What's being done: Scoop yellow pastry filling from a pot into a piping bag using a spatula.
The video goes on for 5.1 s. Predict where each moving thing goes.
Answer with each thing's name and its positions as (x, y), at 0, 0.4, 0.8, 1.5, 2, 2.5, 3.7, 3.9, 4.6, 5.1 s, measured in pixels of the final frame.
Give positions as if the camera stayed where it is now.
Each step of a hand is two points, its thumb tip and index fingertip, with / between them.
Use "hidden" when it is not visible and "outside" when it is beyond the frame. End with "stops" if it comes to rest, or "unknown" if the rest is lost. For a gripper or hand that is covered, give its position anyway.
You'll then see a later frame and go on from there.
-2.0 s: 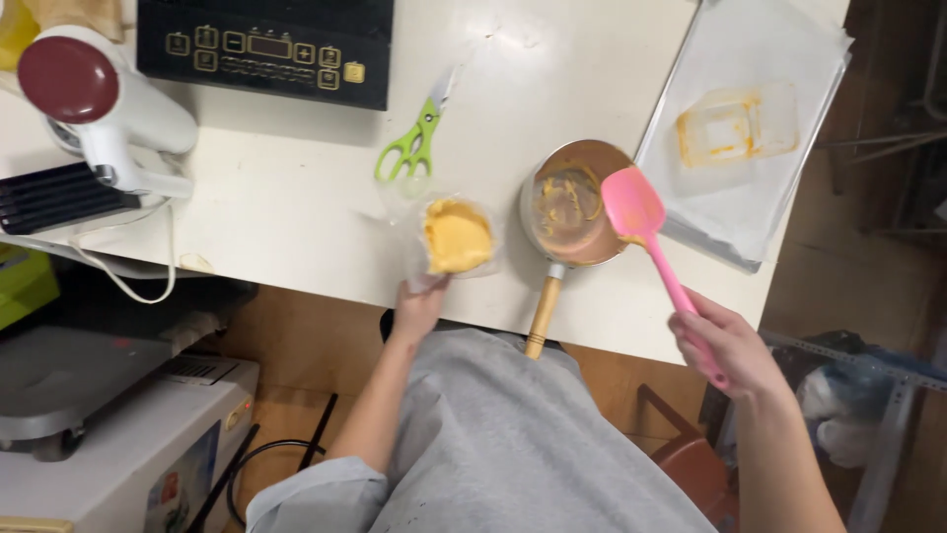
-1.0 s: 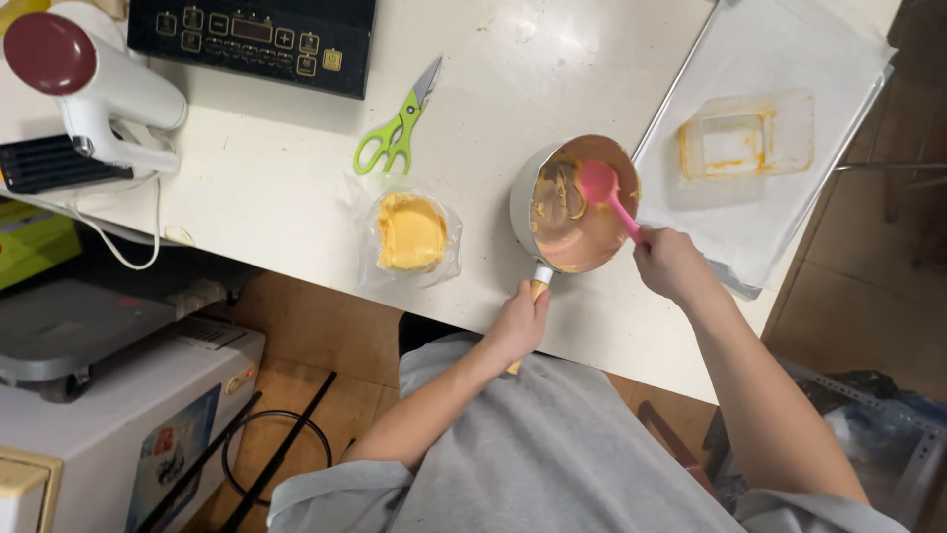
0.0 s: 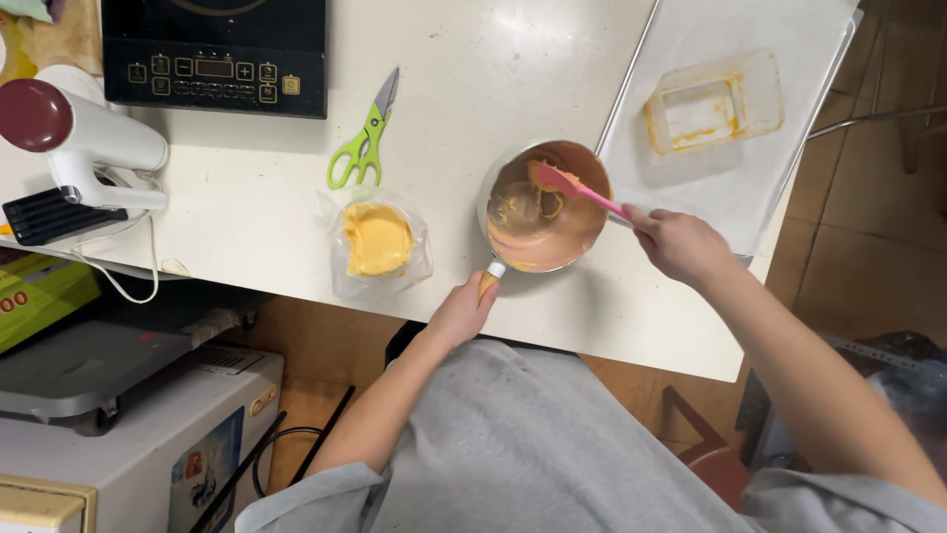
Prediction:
pink silicone spatula: (586, 192) (580, 191) (595, 195) (621, 205) (619, 220) (535, 262) (565, 276) (562, 281) (633, 245) (615, 205)
white saucepan with wooden handle: (543, 207) (553, 211) (564, 220) (561, 216) (567, 217) (544, 206) (547, 202) (550, 201) (537, 195) (544, 197)
left hand: (495, 286)/(486, 281) (499, 289)/(489, 280) (505, 297)/(492, 286) (507, 296)/(492, 285) (512, 296)/(495, 286) (514, 297)/(501, 289) (522, 293)/(504, 275) (524, 293)/(505, 277) (510, 289)/(498, 282) (498, 278)/(480, 272)
right hand: (639, 235)/(624, 209) (630, 227)/(617, 208) (655, 235)/(632, 207) (688, 237)/(659, 212) (679, 245)/(653, 227) (560, 288)/(542, 276) (596, 311)/(581, 300) (588, 314)/(566, 296) (662, 284)/(634, 265) (655, 249)/(647, 233)

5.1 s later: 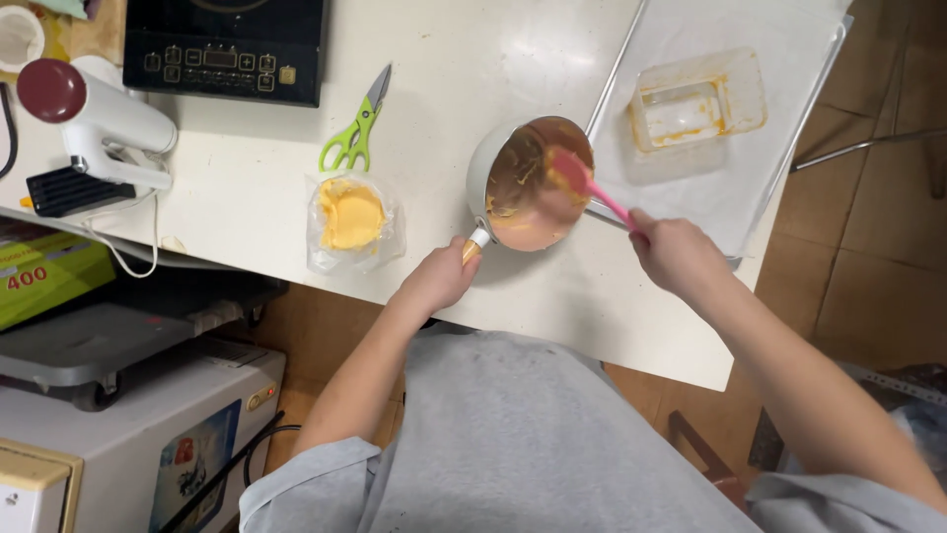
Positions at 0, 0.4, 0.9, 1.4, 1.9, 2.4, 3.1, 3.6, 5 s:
pink silicone spatula: (596, 192) (556, 205) (570, 213) (540, 223) (542, 218) (422, 207) (444, 246) (603, 195) (646, 215)
white saucepan with wooden handle: (530, 184) (530, 183) (540, 186) (532, 183) (503, 164) (527, 167) (527, 167) (527, 167) (520, 213)
clear piping bag of yellow filling in a cup: (352, 216) (352, 216) (352, 216) (352, 216) (352, 216) (377, 209) (360, 206) (374, 214) (374, 214)
left hand: (478, 258)/(463, 252) (475, 260)/(461, 253) (480, 262)/(465, 247) (479, 262)/(465, 246) (467, 251)/(469, 258) (425, 248)/(438, 220) (330, 253)/(412, 217) (447, 270)/(462, 251) (475, 285)/(473, 306)
right hand: (633, 238)/(628, 223) (595, 240)/(585, 221) (617, 242)/(606, 232) (570, 245)/(549, 238) (573, 265)/(552, 247) (472, 251)/(445, 225) (499, 292)/(470, 253) (634, 253)/(640, 239) (665, 266)/(660, 238)

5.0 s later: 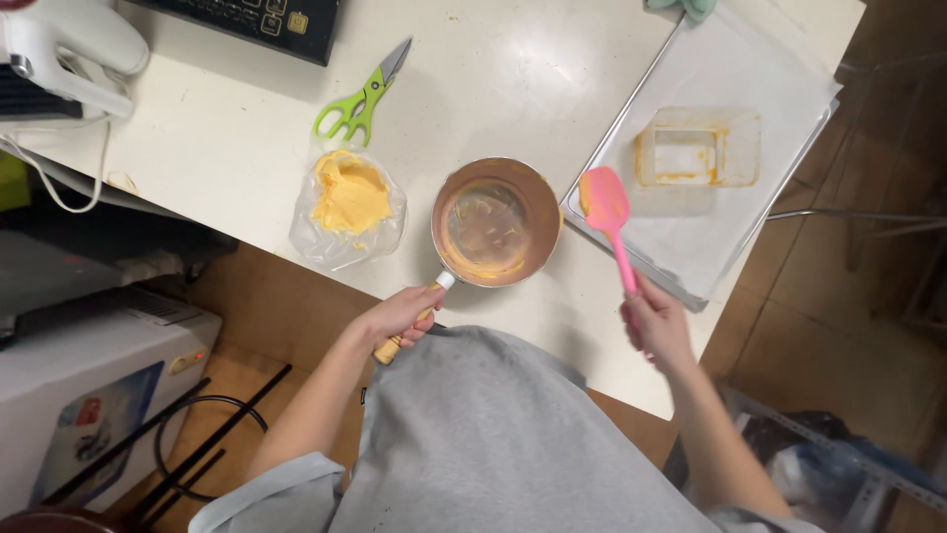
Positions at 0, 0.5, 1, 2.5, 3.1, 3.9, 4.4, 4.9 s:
pink silicone spatula: (617, 244) (569, 258) (603, 220) (559, 258) (586, 237) (543, 218) (538, 225) (535, 240)
white saucepan with wooden handle: (496, 222) (500, 222) (511, 215) (501, 204) (525, 212) stops
left hand: (442, 288)/(436, 309) (455, 292)/(449, 311) (461, 284)/(454, 305) (461, 283)/(460, 290) (475, 286)/(468, 277) (475, 285)/(466, 272) stops
right hand: (628, 295)/(626, 267) (580, 303)/(573, 276) (642, 261)/(626, 237) (585, 297)/(571, 271) (611, 273)/(600, 253) (577, 265)/(566, 232) (594, 273)/(566, 234) (596, 286)/(563, 251)

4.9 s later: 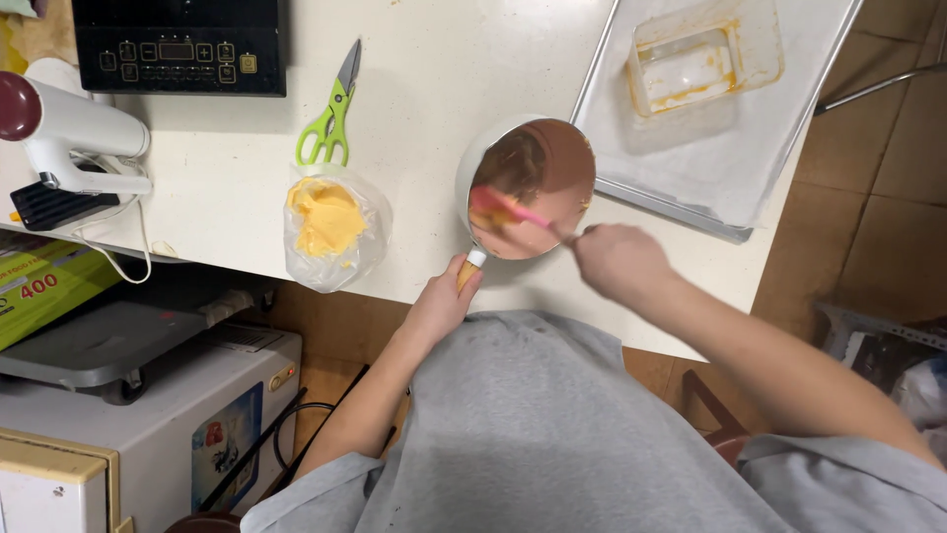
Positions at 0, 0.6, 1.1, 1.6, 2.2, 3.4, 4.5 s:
pink silicone spatula: (528, 216) (558, 205) (577, 178) (563, 222) (536, 217) (521, 257) (402, 241)
white saucepan with wooden handle: (527, 188) (528, 189) (532, 191) (543, 192) (532, 191) (531, 181) (435, 174)
left hand: (478, 276)/(468, 258) (478, 276)/(466, 257) (481, 276)/(471, 259) (484, 279)/(470, 258) (480, 275)/(472, 258) (488, 276)/(480, 262) (360, 283)/(417, 237)
right hand: (602, 252)/(561, 221) (607, 247)/(607, 247) (626, 221)/(613, 209) (618, 234)/(595, 228) (569, 237)/(545, 221) (541, 288)/(523, 254) (446, 295)/(421, 264)

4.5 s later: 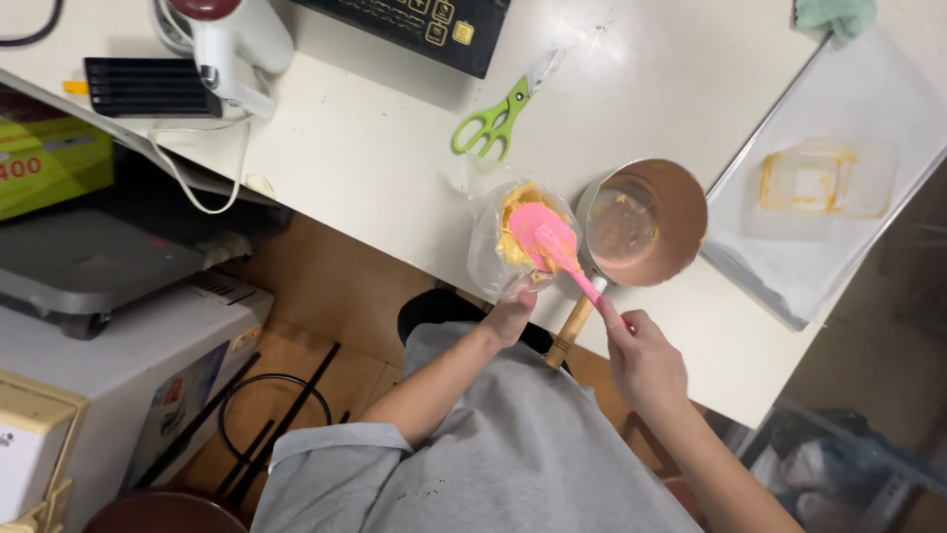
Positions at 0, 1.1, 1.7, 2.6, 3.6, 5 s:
pink silicone spatula: (576, 272) (576, 261) (548, 211) (603, 260) (572, 266) (556, 234)
clear piping bag of yellow filling in a cup: (522, 234) (504, 222) (502, 203) (511, 202) (495, 201) (498, 204)
left hand: (529, 304)/(562, 267) (479, 263)/(489, 260) (506, 253)/(536, 248) (506, 242)/(549, 230) (509, 259)/(548, 232) (507, 277)/(509, 268)
right hand: (611, 337)/(599, 302) (604, 307)/(581, 300) (561, 263)/(558, 239) (605, 318)/(599, 288) (593, 310)/(580, 292) (592, 299)/(587, 263)

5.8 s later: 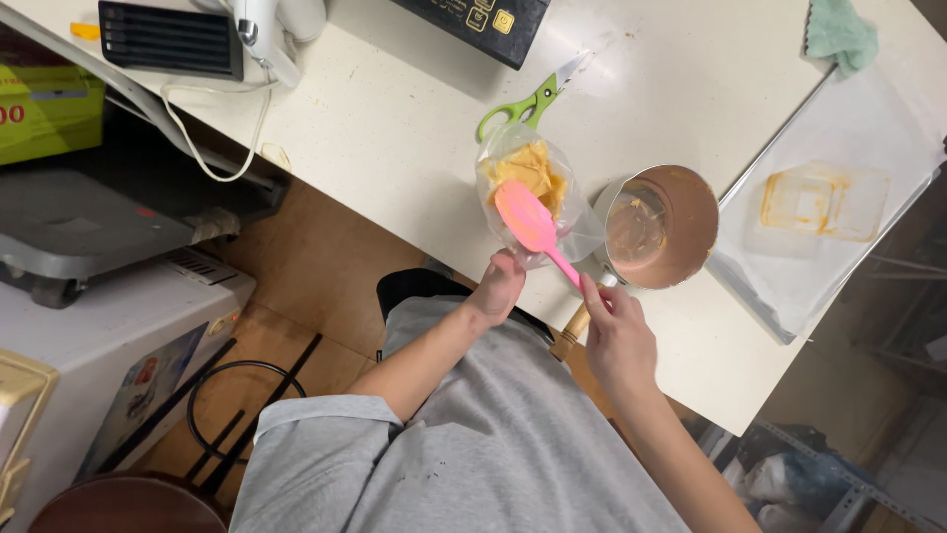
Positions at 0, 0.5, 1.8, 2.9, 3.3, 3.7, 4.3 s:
pink silicone spatula: (558, 258) (628, 331) (714, 306) (749, 306) (724, 316) (751, 315) (743, 332)
white saucepan with wooden handle: (656, 227) (656, 227) (690, 283) (705, 281) (709, 288) (713, 283) (711, 291)
clear piping bag of yellow filling in a cup: (524, 185) (539, 194) (553, 207) stops
left hand: (497, 258)/(551, 232) (498, 255)/(564, 239) (634, 363)/(615, 365) (655, 351)/(636, 359) (661, 355)/(637, 356) (665, 349)/(639, 348) (656, 354)/(638, 360)
right hand: (598, 315)/(580, 278) (663, 400)/(651, 357) (754, 342)/(737, 329) (801, 339)/(776, 324) (771, 345)/(768, 346) (794, 355)/(788, 352) (772, 370)/(749, 359)

